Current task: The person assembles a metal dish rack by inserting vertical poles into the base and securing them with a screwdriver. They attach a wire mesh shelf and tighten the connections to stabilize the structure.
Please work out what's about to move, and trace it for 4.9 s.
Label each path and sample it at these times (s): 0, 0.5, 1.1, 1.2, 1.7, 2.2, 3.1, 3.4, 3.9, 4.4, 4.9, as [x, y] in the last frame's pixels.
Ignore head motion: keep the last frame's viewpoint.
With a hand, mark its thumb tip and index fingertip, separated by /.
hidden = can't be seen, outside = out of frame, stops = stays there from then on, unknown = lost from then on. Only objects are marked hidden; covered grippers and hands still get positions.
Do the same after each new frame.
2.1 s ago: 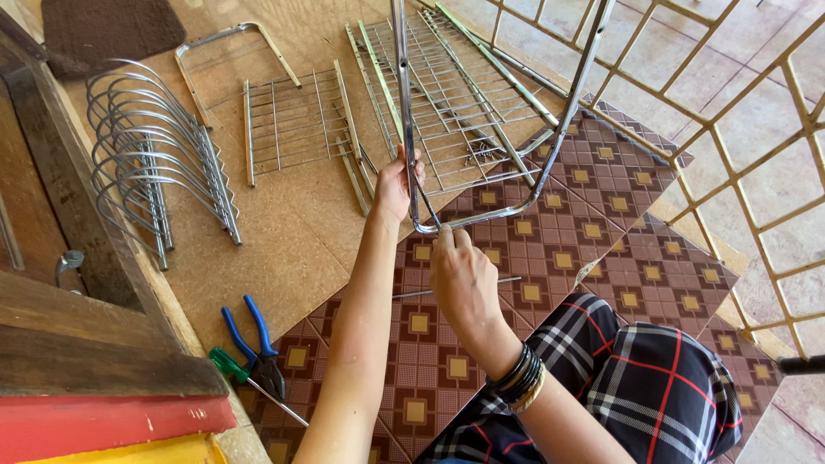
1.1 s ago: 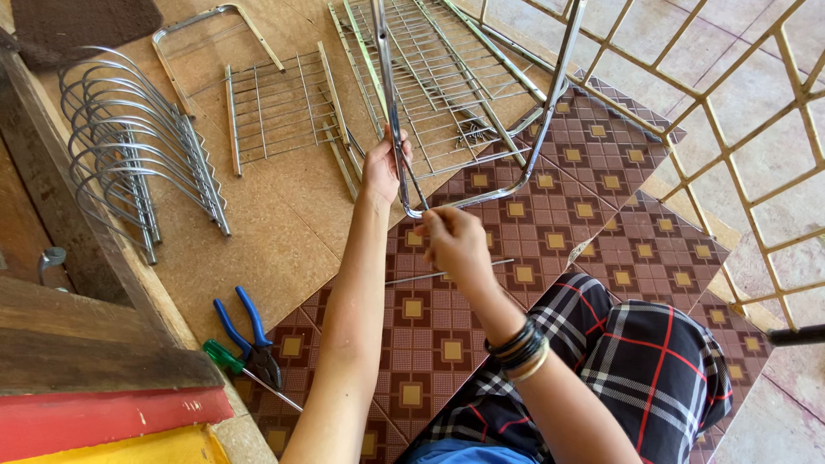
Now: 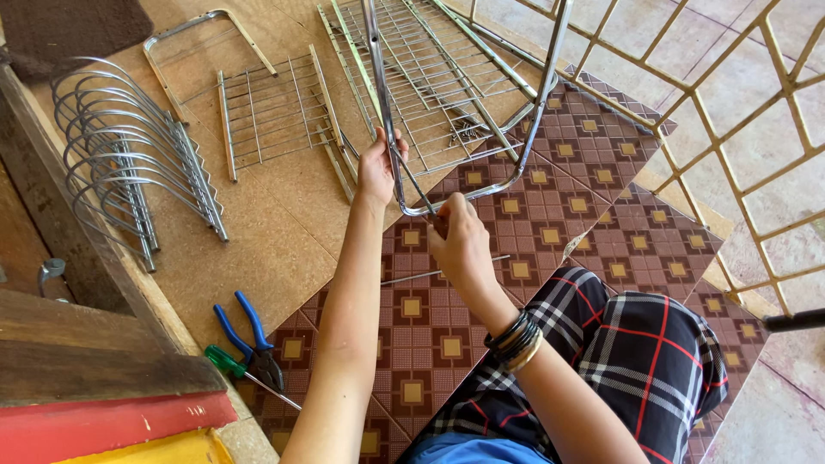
brown-handled screwdriver: [433, 215] [425, 201] [432, 204] [430, 204] [432, 215] [421, 211] [434, 207] [433, 208] [426, 214] [428, 211] [420, 204]
left hand: [383, 128]/[398, 138] [387, 136]/[400, 134] [387, 141]/[399, 140] [387, 141]/[399, 140] [382, 138]/[399, 140] [380, 140]/[396, 141] [382, 141]/[398, 143] [383, 142]/[397, 144] [389, 147]/[400, 148] stops
right hand: [431, 225]/[445, 213] [429, 221]/[437, 209] [428, 218]/[441, 209] [432, 227]/[436, 216] [423, 213]/[424, 207] [419, 218]/[424, 220] [433, 199]/[422, 204] [429, 222]/[442, 201] [424, 225]/[437, 234] [423, 219]/[439, 232] [423, 204]/[420, 228]

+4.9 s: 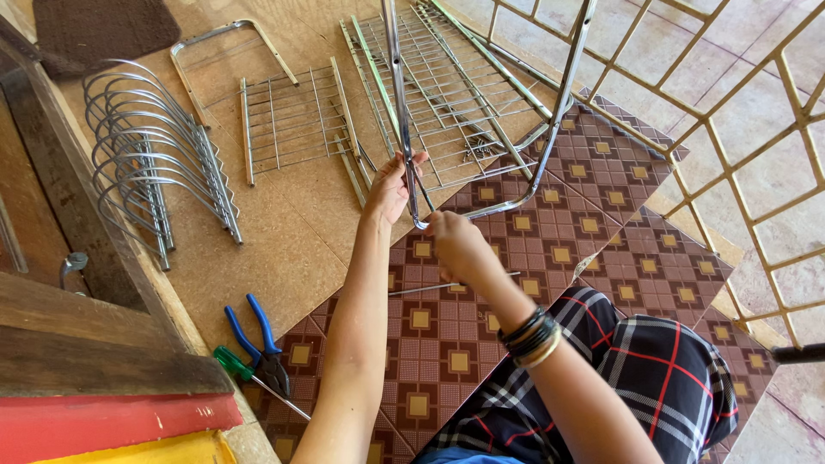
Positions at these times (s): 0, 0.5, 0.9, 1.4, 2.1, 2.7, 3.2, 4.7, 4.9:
brown-handled screwdriver: [433, 214] [445, 223] [440, 223] [450, 216] [448, 212] [452, 216] [446, 224] [448, 229] [445, 223]
right hand: [435, 214]/[432, 238] [439, 232]/[451, 225] [436, 229]/[447, 220] [448, 236]/[458, 221] [455, 234]/[457, 204] [458, 217]/[445, 221] [446, 244]/[456, 223] [447, 239]/[456, 233] [449, 243]/[453, 238]

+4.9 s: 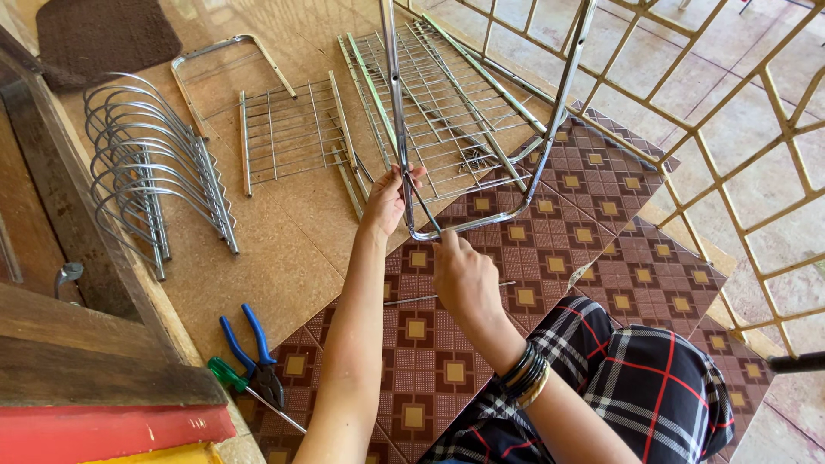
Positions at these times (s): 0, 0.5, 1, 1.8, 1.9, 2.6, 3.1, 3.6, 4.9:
right hand: [445, 251]/[449, 246] [441, 252]/[454, 245] [444, 227]/[431, 241] [449, 244]/[458, 227] [449, 244]/[457, 227] [445, 259]/[446, 236] [457, 228]/[444, 231] [436, 247]/[447, 238] [443, 248]/[452, 243]

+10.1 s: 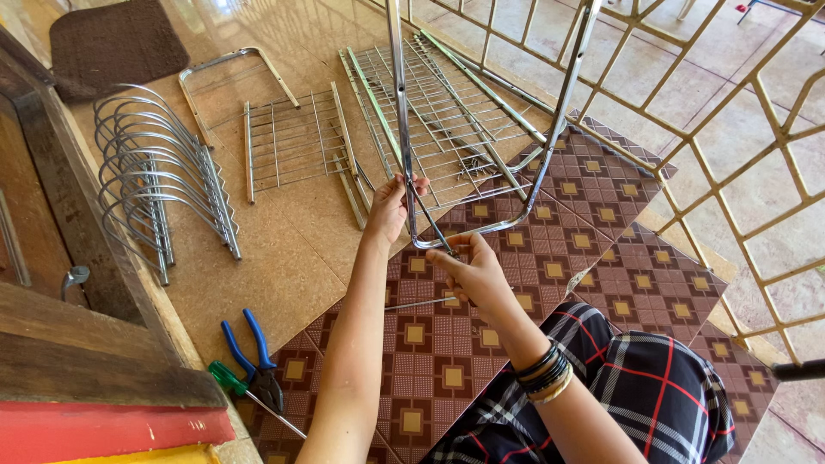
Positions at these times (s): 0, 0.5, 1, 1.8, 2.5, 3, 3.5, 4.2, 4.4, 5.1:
brown-handled screwdriver: [446, 246] [440, 247] [441, 244] [452, 253] [458, 243] [458, 242] [456, 247] [452, 247] [447, 245] [467, 260]
left hand: [405, 176]/[417, 180] [404, 177]/[416, 180] [403, 177]/[415, 179] [403, 179]/[416, 182] [403, 179]/[417, 183] [404, 180]/[416, 185] [404, 182]/[417, 184] [403, 181]/[417, 185] [405, 180]/[419, 185] [399, 215]/[402, 223]
right hand: [442, 248]/[449, 248] [436, 252]/[434, 257] [436, 251]/[438, 257] [440, 254]/[445, 256] [459, 253]/[467, 240] [457, 249]/[466, 244] [454, 251]/[463, 249] [450, 251]/[459, 248] [446, 252]/[454, 256] [467, 264]/[469, 261]

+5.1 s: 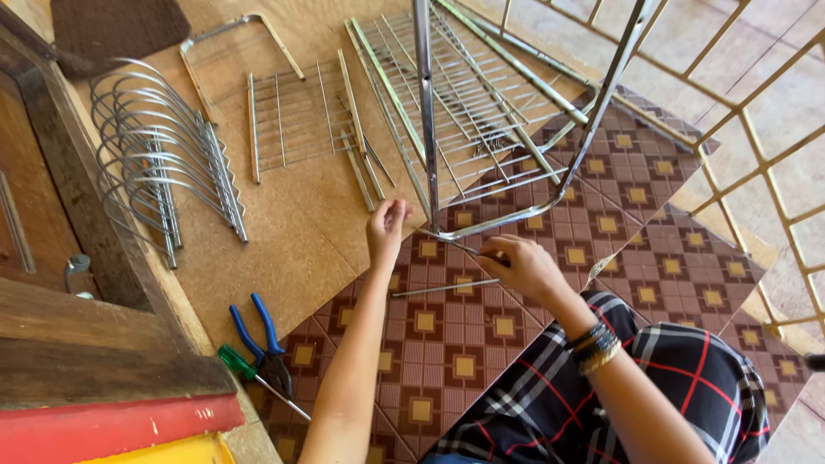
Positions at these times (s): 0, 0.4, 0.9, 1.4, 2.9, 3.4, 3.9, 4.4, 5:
chrome dish rack frame with wire shelf: [490, 131] [490, 131] [490, 131] [489, 146] [431, 142] [434, 149] [436, 144] stops
thin metal rod: [451, 287] [451, 287] [470, 277] [480, 280] [450, 156] [455, 152] [446, 148] stops
left hand: [410, 206]/[413, 213] [433, 284]/[420, 281] [405, 249]/[394, 243] [432, 170]/[432, 176] [336, 152]/[353, 152] [382, 165]/[381, 166] [376, 159]/[374, 166] [375, 159]/[373, 163] [379, 148]/[356, 141]
right hand: [480, 259]/[482, 255] [466, 269]/[465, 259] [470, 282]/[468, 276] [473, 284]/[470, 277] [450, 168]/[438, 157] [447, 162]/[431, 152] [502, 163]/[531, 121] [522, 142]/[522, 117] [527, 139]/[525, 140]

